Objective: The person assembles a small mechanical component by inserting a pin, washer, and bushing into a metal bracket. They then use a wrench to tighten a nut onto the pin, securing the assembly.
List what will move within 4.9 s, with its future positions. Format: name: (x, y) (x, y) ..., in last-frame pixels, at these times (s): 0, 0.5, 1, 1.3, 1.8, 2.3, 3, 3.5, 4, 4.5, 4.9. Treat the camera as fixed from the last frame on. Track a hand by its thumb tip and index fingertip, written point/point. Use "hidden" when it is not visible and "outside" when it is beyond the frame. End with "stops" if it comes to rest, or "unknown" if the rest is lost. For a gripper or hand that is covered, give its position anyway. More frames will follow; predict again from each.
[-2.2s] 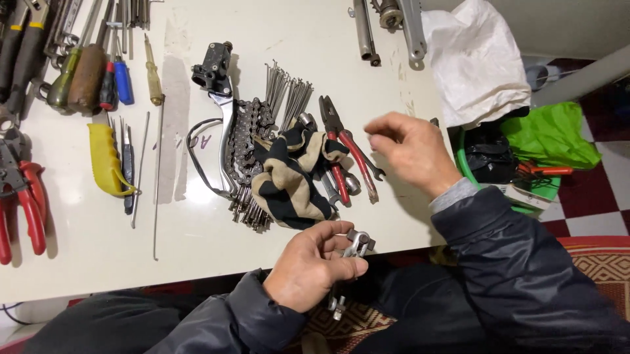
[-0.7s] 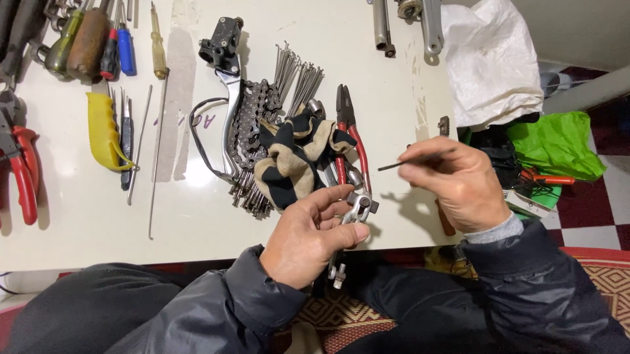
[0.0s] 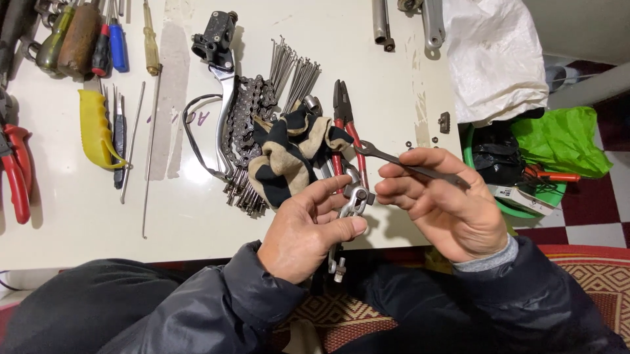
silver brake caliper arm: (348, 212) (350, 215) (350, 217) (346, 212) (346, 208) (354, 221) (360, 233) (357, 232) (356, 224) (347, 224) (348, 228)
black open-end wrench: (411, 165) (411, 211) (397, 214) (389, 212) (389, 215) (405, 216) (405, 227) (402, 225) (398, 220) (404, 224) (403, 234)
left hand: (364, 226)/(350, 178) (368, 227)/(352, 177) (368, 230)/(353, 179) (364, 225)/(349, 178) (362, 217)/(348, 174) (377, 229)/(377, 188) (376, 249)/(371, 195) (373, 247)/(370, 211) (371, 229)/(368, 197) (363, 233)/(365, 202) (362, 236)/(367, 209)
right hand: (422, 192)/(405, 160) (415, 213)/(397, 203) (397, 214)/(380, 205) (389, 214)/(377, 203) (384, 215)/(372, 203) (391, 230)/(369, 188) (387, 251)/(368, 205) (388, 249)/(367, 208) (383, 239)/(362, 199) (401, 231)/(381, 208) (396, 237)/(376, 216)

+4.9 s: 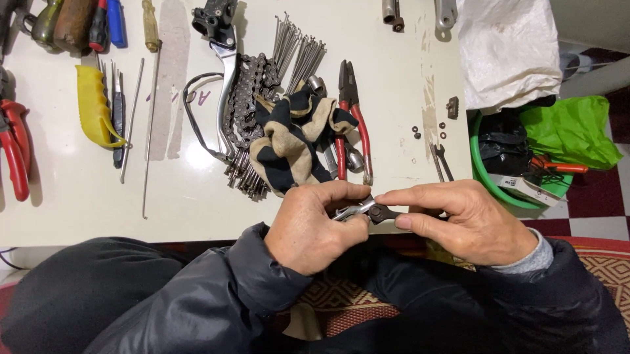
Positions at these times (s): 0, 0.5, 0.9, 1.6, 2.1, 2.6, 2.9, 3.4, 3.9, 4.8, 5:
silver brake caliper arm: (350, 211) (344, 205) (340, 201) (340, 224) (357, 235) (376, 218) (365, 206) (359, 206) (356, 208) (362, 202) (360, 205)
black open-end wrench: (408, 217) (397, 213) (387, 208) (426, 202) (442, 194) (431, 187) (438, 168) (423, 176) (397, 168) stops
small dark brake pad with stud: (453, 108) (453, 108) (453, 108) (453, 108) (453, 108) (453, 108) (453, 108) (453, 108) (456, 106) (380, 181) (377, 182)
left hand: (365, 219)/(371, 193) (359, 210)/(362, 182) (356, 201)/(354, 174) (335, 176)/(354, 167) (334, 175)/(354, 178) (396, 235)/(386, 196) (367, 218)/(367, 200) (366, 212)/(359, 192) (356, 204)/(362, 198) (363, 197)/(363, 170) (363, 198)/(364, 175)
right hand: (399, 222)/(379, 200) (393, 215)/(376, 192) (386, 207)/(372, 184) (402, 213)/(391, 202) (417, 198)/(409, 196) (397, 188)/(392, 191) (407, 165)/(405, 153) (396, 174)/(395, 173) (451, 115)/(458, 116) (385, 187)/(381, 175) (385, 191)/(380, 177)

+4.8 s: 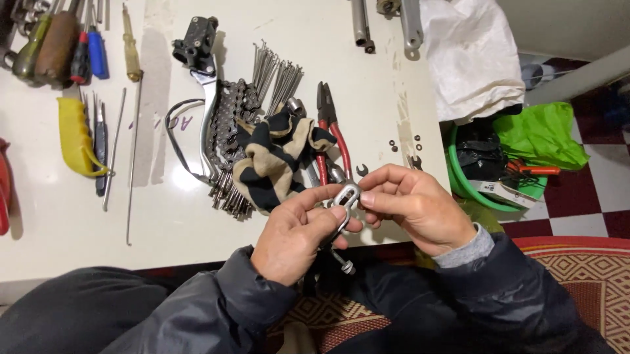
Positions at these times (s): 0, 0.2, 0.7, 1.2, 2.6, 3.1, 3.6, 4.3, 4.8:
orange-handled screwdriver: (411, 162) (411, 162) (411, 162) (411, 162) (380, 270) (358, 263) (353, 258) stops
left hand: (342, 211)/(342, 185) (342, 212)/(344, 190) (345, 213)/(345, 194) (340, 210)/(344, 205) (335, 214)/(339, 197) (343, 218)/(345, 192) stops
right hand: (363, 200)/(359, 189) (364, 204)/(358, 190) (361, 206)/(355, 192) (355, 210)/(353, 196) (374, 273)/(367, 248) (355, 268)/(350, 245) (351, 258)/(342, 238) (351, 257)/(342, 236) (351, 261)/(345, 240)

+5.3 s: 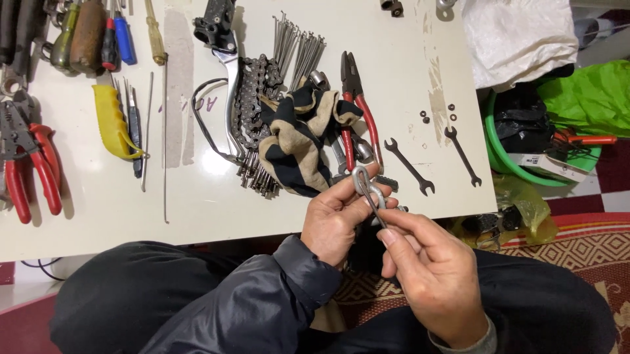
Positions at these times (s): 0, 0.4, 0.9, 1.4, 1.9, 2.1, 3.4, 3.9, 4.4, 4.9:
silver brake caliper arm: (374, 195) (373, 196) (373, 197) (373, 197) (373, 196) (374, 198) (380, 206) (382, 210) stops
orange-handled screwdriver: (388, 232) (393, 230) (396, 234) (401, 243) (399, 243) (399, 241) (415, 247) (418, 251) stops
left hand: (375, 196)/(376, 167) (372, 196)/(374, 167) (373, 197)/(376, 169) (373, 199)/(375, 170) (374, 198)/(377, 168) (375, 200)/(378, 170) (388, 219)/(398, 204) (390, 223)/(398, 193) (391, 226)/(401, 212) (389, 224)/(401, 203)
right hand: (384, 234)/(376, 212) (390, 232)/(383, 206) (393, 239)/(386, 217) (395, 244)/(394, 224) (396, 242)/(392, 223) (397, 241)/(395, 220) (418, 251)/(406, 235) (421, 255)/(406, 239) stops

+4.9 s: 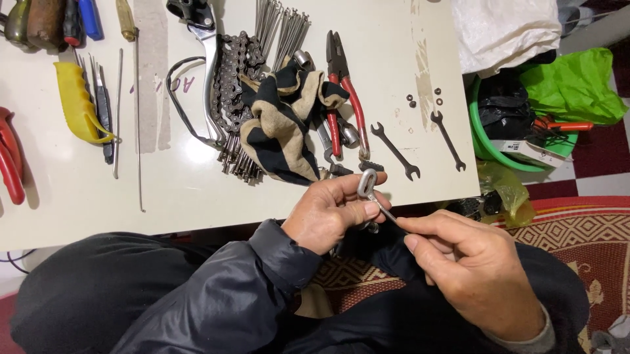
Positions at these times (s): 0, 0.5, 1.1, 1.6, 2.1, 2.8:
orange-handled screwdriver: (408, 232) (405, 230) (404, 231) (440, 170) (426, 143) (428, 150)
left hand: (375, 208)/(387, 186) (374, 200)/(382, 173) (372, 197)/(380, 172) (370, 194)/(367, 173) (377, 196)/(369, 180) (371, 205)/(370, 178)
right hand: (408, 238)/(392, 222) (401, 234)/(391, 217) (399, 231)/(391, 217) (431, 169)/(429, 155) (412, 146)/(412, 138) (454, 106)/(453, 103)

